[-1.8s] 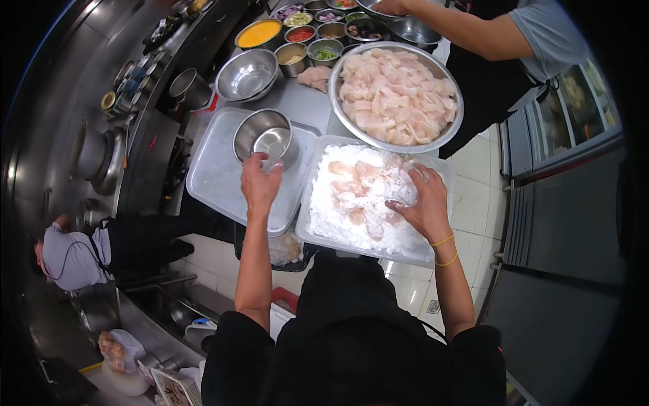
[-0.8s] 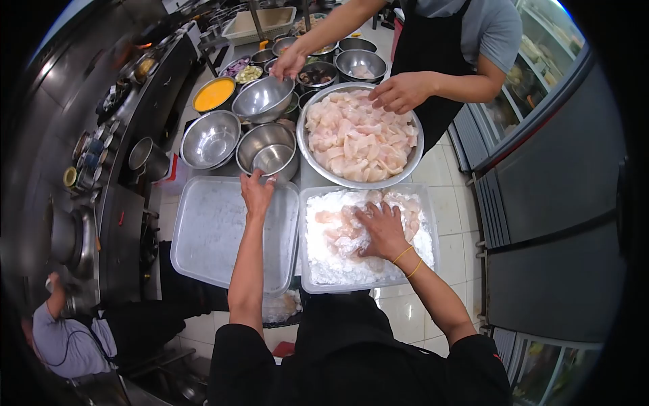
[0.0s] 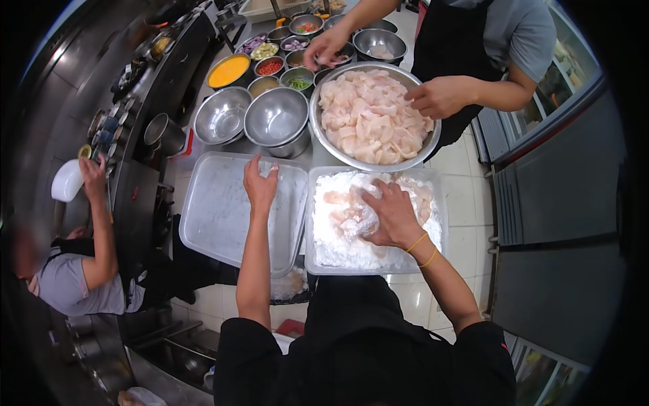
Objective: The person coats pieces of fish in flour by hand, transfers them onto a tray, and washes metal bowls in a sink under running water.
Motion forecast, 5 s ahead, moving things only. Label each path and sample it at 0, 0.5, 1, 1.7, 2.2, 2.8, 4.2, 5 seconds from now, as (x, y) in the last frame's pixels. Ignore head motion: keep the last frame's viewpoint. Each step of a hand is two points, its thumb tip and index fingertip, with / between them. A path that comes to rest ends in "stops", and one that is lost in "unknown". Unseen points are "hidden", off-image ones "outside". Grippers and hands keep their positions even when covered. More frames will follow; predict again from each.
steel mixing bowl: (276, 117) (276, 117) (276, 117) (251, 124) outside outside outside outside
left hand: (276, 166)/(261, 156) (354, 226)/(340, 196) (342, 197)/(322, 177) (242, 158)/(241, 163) outside outside outside outside
right hand: (370, 232)/(364, 195) (380, 208)/(363, 187) (379, 217)/(378, 187) (399, 224)/(400, 201) (371, 239)/(360, 221) (292, 322)/(273, 309) outside outside

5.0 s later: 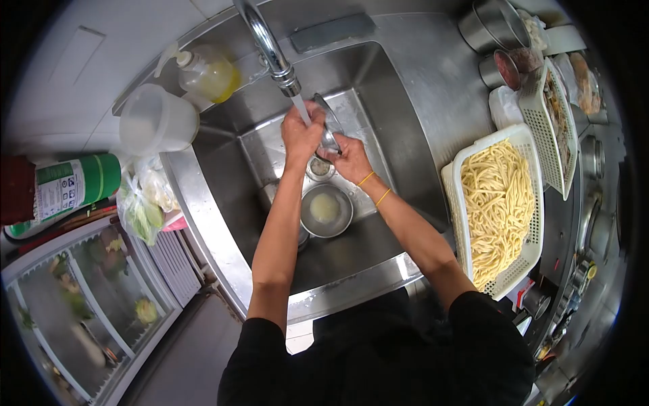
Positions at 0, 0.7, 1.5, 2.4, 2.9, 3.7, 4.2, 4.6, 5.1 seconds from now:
steel mixing bowl: (327, 124) (318, 129) (358, 129) (328, 110) (362, 111) (430, 91) (318, 118) (311, 115) (327, 129)
smaller steel bowl: (326, 210) (326, 210) (326, 210) (309, 159) (307, 104) (301, 114) (303, 127) (296, 122) hidden
left hand: (318, 114)/(313, 114) (293, 141)/(288, 129) (297, 156)/(295, 157) (303, 175)/(304, 179) (301, 133)/(303, 123) (309, 135)/(322, 135) (312, 137)/(326, 131) (316, 143)/(328, 135) (301, 161)/(302, 155)
right hand: (322, 154)/(323, 147) (321, 156)/(319, 138) (361, 159)/(351, 157) (341, 140)/(324, 146) (372, 151)/(371, 156) (415, 123)/(406, 120) (337, 152)/(359, 116) (321, 153)/(319, 100) (351, 145)/(368, 118)

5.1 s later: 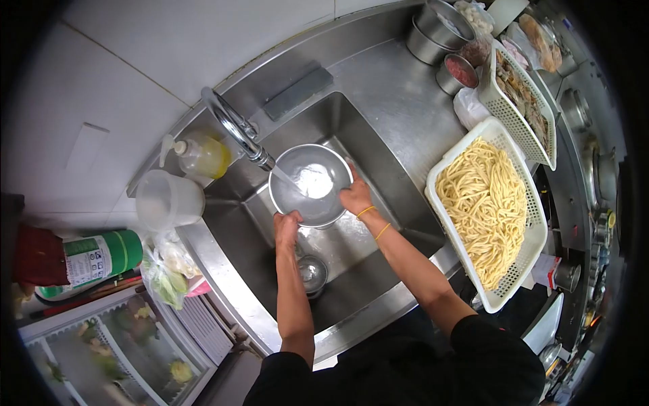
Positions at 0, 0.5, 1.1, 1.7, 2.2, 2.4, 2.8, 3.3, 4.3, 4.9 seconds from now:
steel mixing bowl: (310, 185) (319, 202) (381, 241) (561, 309) (544, 251) (532, 210) (502, 132) (502, 126) hidden hidden
faucet lever: (249, 129) (249, 129) (253, 142) hidden hidden hidden hidden hidden hidden hidden
left hand: (298, 216)/(299, 210) (267, 193)/(267, 176) (255, 148)/(246, 135) (552, 321)/(551, 303) (535, 258)/(532, 259) (524, 218)/(522, 220) (498, 142)/(496, 144) (496, 145)/(493, 140) (509, 403)/(514, 403) (496, 405)/outside
right hand: (336, 193)/(346, 164) (335, 233)/(326, 229) (400, 276)/(397, 269) (550, 331)/(559, 317) (549, 296)/(550, 294) (538, 296)/(538, 294) (533, 297)/(531, 299) (542, 296)/(538, 302) outside outside

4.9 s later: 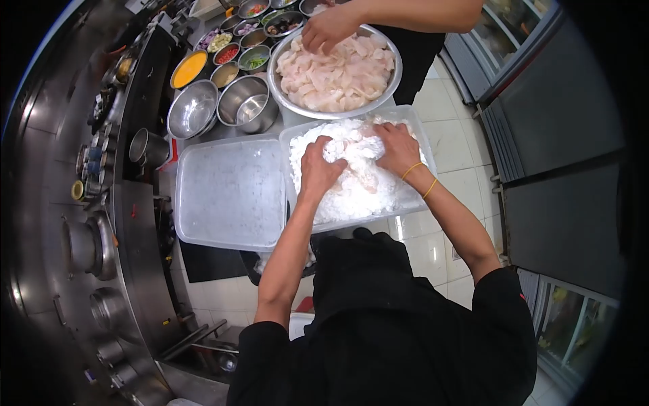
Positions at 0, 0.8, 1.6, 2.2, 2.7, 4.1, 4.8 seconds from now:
handful of floured fish pieces: (353, 154) (337, 152) (335, 160) (338, 158) (333, 156) (333, 161) (330, 152)
left hand: (341, 162)/(329, 139) (336, 160)/(323, 144) (341, 174)/(323, 145) (338, 170)/(322, 148) (332, 170)/(317, 147) (335, 177)/(316, 148) (333, 173)/(314, 145)
right hand: (380, 162)/(376, 130) (364, 165)/(343, 138) (356, 172)/(335, 136) (360, 170)/(336, 140) (356, 167)/(335, 137) (354, 166)/(332, 144) (354, 157)/(333, 134)

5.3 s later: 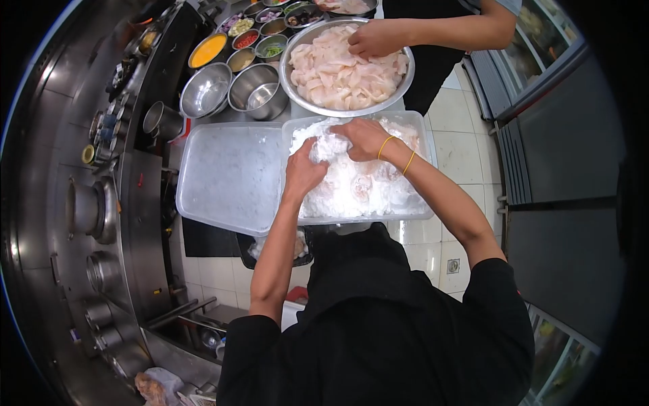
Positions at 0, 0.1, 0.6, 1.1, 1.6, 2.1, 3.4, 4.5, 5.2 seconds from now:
handful of floured fish pieces: (331, 145) (333, 153) (333, 163) (323, 141) (331, 158) (331, 147) (231, 159) (240, 173) (240, 173)
handful of floured fish pieces: hidden hidden hidden hidden hidden hidden hidden (324, 166) (358, 156)
left hand: (325, 164)/(316, 140) (326, 171)/(318, 143) (322, 176)/(317, 138) (316, 154)/(309, 135) (331, 173)/(320, 145) (320, 172)/(311, 145) (234, 170)/(225, 151) (263, 237)/(264, 227) (332, 174)/(312, 141)
right hand: (353, 154)/(331, 135) (353, 157)/(329, 137) (362, 184)/(331, 144) (346, 156)/(325, 122) (351, 172)/(319, 133) (352, 150)/(333, 121) (239, 160)/(224, 142) (280, 125)/(285, 102) (377, 175)/(380, 122)

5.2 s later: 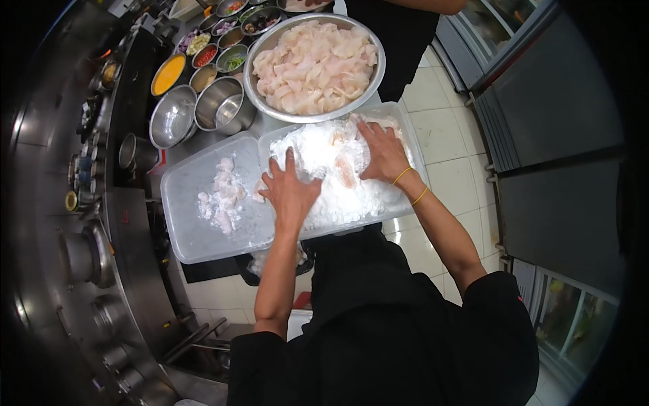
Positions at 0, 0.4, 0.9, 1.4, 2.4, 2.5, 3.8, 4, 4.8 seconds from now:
handful of floured fish pieces: (343, 162) (319, 160) (335, 156) (327, 162) (320, 158) (325, 166) (310, 153) (323, 169) (331, 169)
left hand: (318, 184)/(292, 153) (314, 175)/(299, 151) (306, 176)/(290, 151) (320, 179)/(305, 147) (313, 180)/(295, 152) (317, 188)/(294, 154) (304, 178)/(288, 152) (312, 182)/(295, 152) (329, 194)/(302, 154)
right hand: (364, 175)/(358, 120) (328, 177)/(316, 137) (368, 153)/(360, 125) (351, 173)/(334, 142) (351, 159)/(329, 137) (356, 169)/(330, 141) (342, 155)/(321, 135) (351, 177)/(326, 149) (363, 181)/(327, 145)

